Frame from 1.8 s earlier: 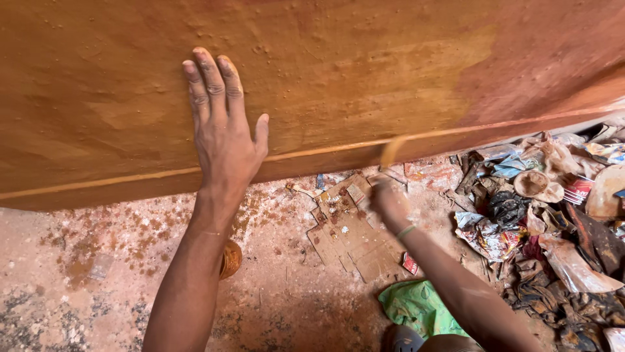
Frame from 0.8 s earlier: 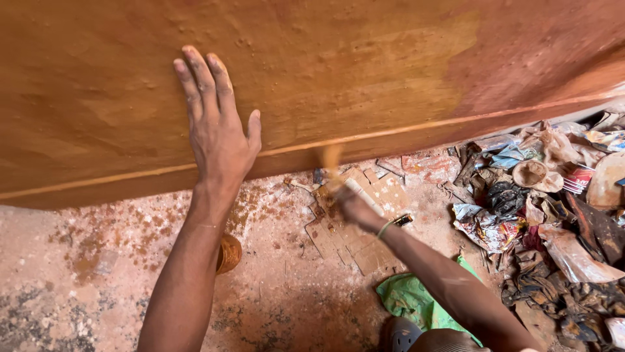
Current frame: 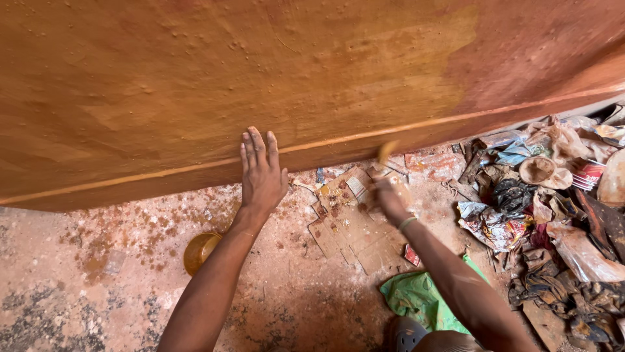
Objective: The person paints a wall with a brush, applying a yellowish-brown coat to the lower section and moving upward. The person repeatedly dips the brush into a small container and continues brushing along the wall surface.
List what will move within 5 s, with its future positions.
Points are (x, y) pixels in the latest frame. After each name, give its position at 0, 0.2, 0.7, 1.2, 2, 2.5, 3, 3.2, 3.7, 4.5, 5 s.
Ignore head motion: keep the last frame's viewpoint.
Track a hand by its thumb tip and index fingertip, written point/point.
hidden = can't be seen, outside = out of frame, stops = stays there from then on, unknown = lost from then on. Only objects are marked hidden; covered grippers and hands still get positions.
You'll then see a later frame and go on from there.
wide paintbrush with wooden handle: (382, 163) (340, 175) (419, 155) (407, 153) (412, 134) (461, 113) (445, 113) (510, 98) (312, 165) (313, 188) (235, 236)
left hand: (284, 164)/(266, 132) (283, 165)/(265, 133) (283, 165)/(267, 133) (279, 163)/(272, 133) (270, 158)/(251, 130) (272, 160)/(250, 132) (268, 160)/(255, 127) (274, 159)/(259, 126) (237, 151)/(201, 117) (233, 160)/(201, 122) (188, 232)/(144, 213)
right hand: (379, 179)/(372, 185) (352, 188)/(346, 193) (406, 173)/(401, 180) (400, 175)/(396, 175) (408, 168)/(407, 153) (448, 142)/(443, 140) (445, 144)/(445, 134) (481, 127)/(494, 120) (321, 191)/(315, 170) (321, 210)/(324, 192) (270, 251)/(254, 230)

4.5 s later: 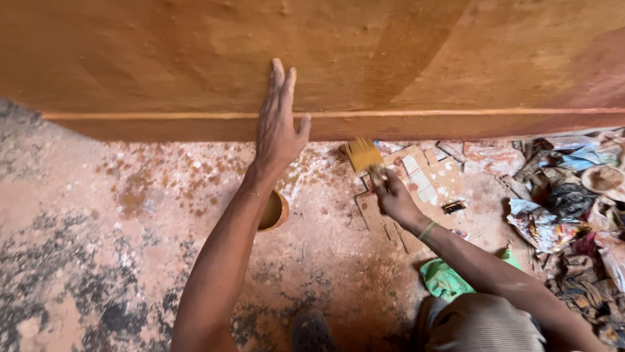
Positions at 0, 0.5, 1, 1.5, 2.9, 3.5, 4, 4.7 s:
wide paintbrush with wooden handle: (368, 162) (297, 193) (257, 208) (263, 157) hidden hidden hidden hidden
left hand: (306, 116)/(289, 67) (246, 181)/(209, 152) (226, 208)/(185, 183) (221, 175)/(164, 142) unknown
right hand: (374, 185)/(379, 168) (332, 215)/(316, 191) (279, 217)/(283, 214) (303, 186)/(287, 164) unknown

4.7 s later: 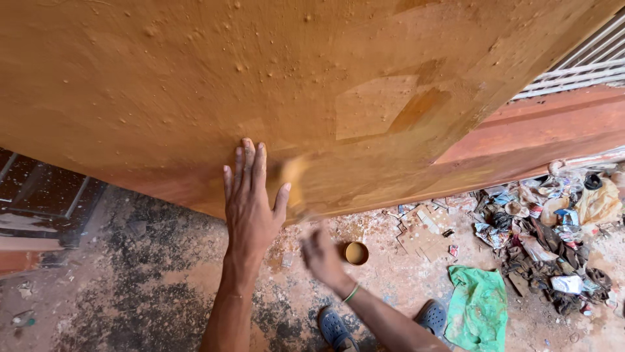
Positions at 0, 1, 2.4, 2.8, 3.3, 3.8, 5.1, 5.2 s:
wide paintbrush with wooden handle: (296, 194) (266, 202) (281, 162) (286, 223) (263, 147) (295, 218) (392, 169) (457, 148)
left hand: (286, 184)/(257, 144) (243, 189)/(210, 159) (240, 201)/(211, 166) (230, 206)/(214, 167) (232, 206)/(216, 167) (232, 206)/(220, 167) (257, 196)/(222, 162) (251, 189)/(212, 153)
right hand: (307, 234)/(311, 215) (281, 235)/(280, 217) (291, 223)/(287, 203) (292, 243)/(292, 229) (296, 231)/(291, 186) (302, 242)/(301, 221) (401, 208)/(410, 185) (446, 200)/(462, 181)

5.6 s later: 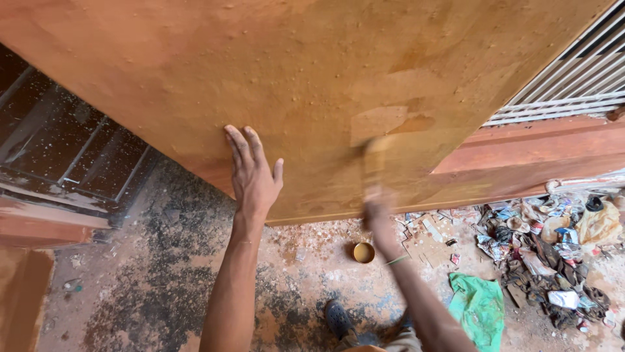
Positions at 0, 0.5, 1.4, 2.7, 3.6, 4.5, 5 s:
wide paintbrush with wooden handle: (372, 171) (453, 159) (478, 141) (320, 128) (436, 128) (371, 138) (324, 156)
left hand: (280, 160)/(244, 128) (271, 165)/(252, 129) (270, 166)/(256, 131) (271, 166)/(259, 129) (270, 166)/(252, 130) (272, 170)/(253, 139) (273, 172)/(260, 137)
right hand: (377, 190)/(371, 205) (450, 192)/(449, 190) (476, 164)/(470, 170) (330, 171)/(330, 168) (427, 161)/(424, 170) (380, 184)/(383, 164) (339, 192)/(337, 169)

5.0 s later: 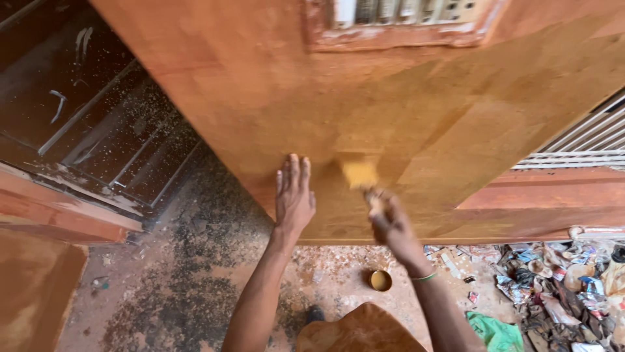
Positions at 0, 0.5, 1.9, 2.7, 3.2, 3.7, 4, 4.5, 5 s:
wide paintbrush with wooden handle: (363, 180) (337, 156) (301, 215) (287, 194) (301, 193) (315, 138) (332, 221) (338, 186) (552, 196)
left hand: (311, 190)/(302, 156) (243, 138)/(215, 112) (243, 140)/(227, 116) (247, 133)/(232, 109) (242, 134)/(226, 108) (242, 131)/(226, 106) (243, 131)/(228, 106) (238, 132)/(217, 107) (251, 123)/(230, 102)
right hand: (375, 217)/(374, 194) (337, 207)/(342, 187) (303, 244)/(304, 221) (284, 225)/(286, 207) (300, 220)/(304, 202) (313, 190)/(324, 167) (331, 239)/(336, 237) (333, 209)/(333, 221) (530, 213)/(518, 225)

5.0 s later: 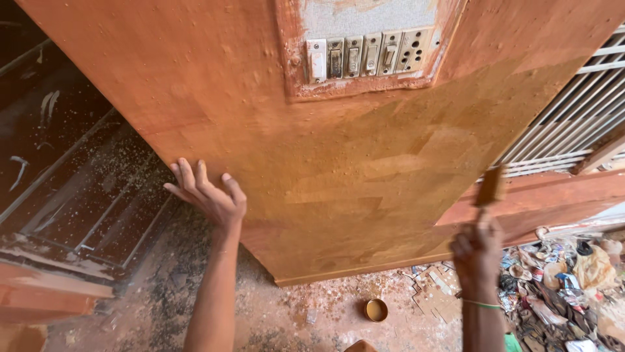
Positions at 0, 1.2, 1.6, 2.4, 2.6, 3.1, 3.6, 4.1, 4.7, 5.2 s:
wide paintbrush with wooden handle: (487, 195) (559, 151) (321, 178) (553, 145) (444, 148) (417, 155) (478, 145) (437, 214) (454, 203) (529, 158)
left hand: (224, 176)/(203, 160) (269, 171)/(247, 153) (274, 174)/(252, 156) (274, 172)/(251, 154) (272, 174)/(249, 156) (263, 172)/(239, 154) (264, 172)/(241, 154) (296, 152)/(271, 138) (378, 152)/(365, 135) (376, 149)/(364, 131)
right hand: (475, 212)/(469, 224) (552, 180)/(541, 171) (332, 226)/(331, 208) (546, 182)/(537, 165) (439, 191)/(437, 195) (444, 185)/(431, 177) (476, 194)/(476, 189) (446, 237)/(438, 227) (461, 231)/(464, 224) (540, 194)/(544, 176)

